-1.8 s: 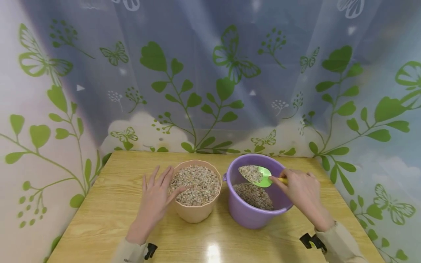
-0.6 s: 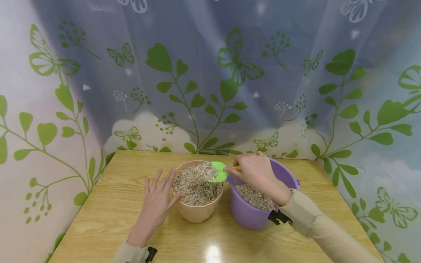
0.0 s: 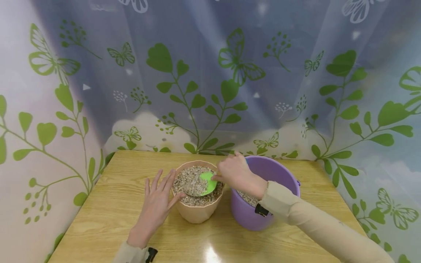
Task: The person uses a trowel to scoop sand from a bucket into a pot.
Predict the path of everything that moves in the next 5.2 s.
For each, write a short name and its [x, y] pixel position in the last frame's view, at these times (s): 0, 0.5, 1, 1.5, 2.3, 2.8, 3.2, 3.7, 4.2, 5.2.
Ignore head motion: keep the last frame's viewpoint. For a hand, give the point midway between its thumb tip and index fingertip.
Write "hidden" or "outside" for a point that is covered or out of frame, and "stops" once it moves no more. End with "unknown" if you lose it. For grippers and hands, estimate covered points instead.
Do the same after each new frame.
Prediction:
green toy trowel with yellow handle: [212, 181] [215, 181] [222, 167] [243, 156] [271, 181] [268, 184] [265, 184] [260, 185] [255, 186] [259, 189]
right hand: [219, 177] [221, 173] [226, 159] [253, 153] [278, 178] [275, 176] [271, 174] [265, 175] [256, 175] [263, 185]

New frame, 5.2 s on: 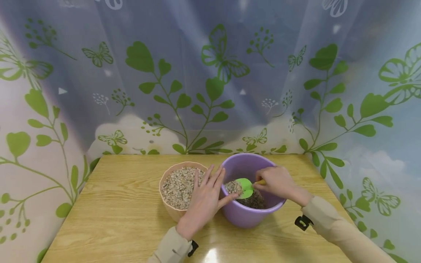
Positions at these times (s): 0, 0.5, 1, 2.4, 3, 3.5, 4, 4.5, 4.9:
green toy trowel with yellow handle: [249, 187] [256, 181] [259, 181] [262, 177] [239, 165] [209, 168] [199, 175] [199, 181] [210, 175]
right hand: [253, 182] [259, 180] [264, 180] [266, 177] [245, 165] [216, 164] [207, 170] [206, 175] [214, 169]

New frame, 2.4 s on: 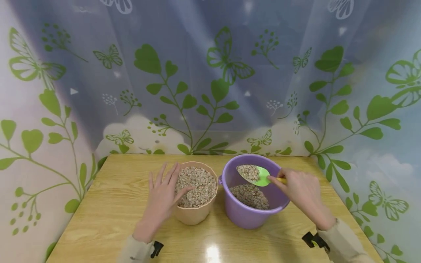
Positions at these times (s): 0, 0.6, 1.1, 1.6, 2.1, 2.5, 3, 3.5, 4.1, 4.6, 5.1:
green toy trowel with yellow handle: [266, 178] [243, 165] [213, 167] [203, 174] [203, 180] [214, 175] [217, 156] [242, 155] [266, 176] [257, 175] [257, 182]
left hand: [188, 174] [177, 180] unknown
right hand: [270, 178] [249, 165] [220, 164] [211, 169] [210, 174] [218, 169] [222, 150] [251, 154] [271, 170] [259, 163] [257, 172]

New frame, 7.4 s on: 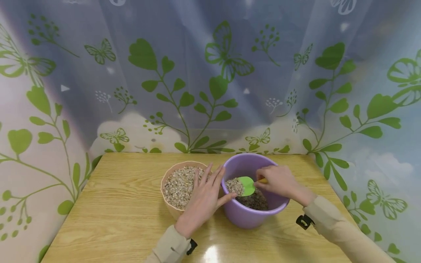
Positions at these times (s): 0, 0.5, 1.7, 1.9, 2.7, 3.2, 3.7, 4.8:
green toy trowel with yellow handle: [251, 185] [259, 178] [264, 182] [264, 182] [264, 178] [260, 171] [226, 167] [195, 171]
right hand: [255, 182] [263, 177] [268, 181] [268, 181] [268, 178] [263, 170] [231, 165] [201, 166]

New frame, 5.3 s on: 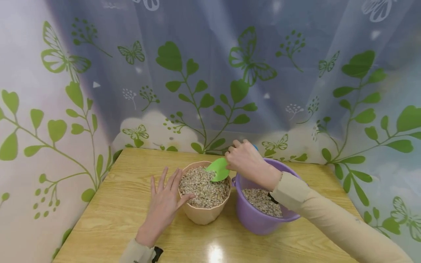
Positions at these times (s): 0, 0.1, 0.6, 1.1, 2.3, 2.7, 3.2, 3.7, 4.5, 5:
green toy trowel with yellow handle: [224, 166] [228, 166] [243, 159] [278, 178] [273, 189] [262, 187] [257, 193] [260, 197] [274, 185] [287, 185]
left hand: [189, 179] [189, 179] [190, 179] [191, 180] [248, 182] stops
right hand: [229, 160] [233, 158] [249, 156] [284, 174] [276, 177] [264, 177] [258, 183] [260, 191] [279, 184] [291, 186]

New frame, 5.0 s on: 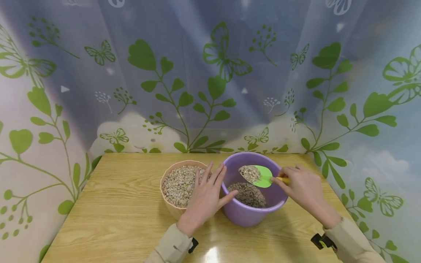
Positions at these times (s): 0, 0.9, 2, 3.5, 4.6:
green toy trowel with yellow handle: [268, 178] [269, 181] [234, 167] [203, 181] [260, 159]
left hand: [230, 177] [225, 176] [172, 179] stops
right hand: [271, 178] [272, 180] [239, 166] [205, 172] [265, 159]

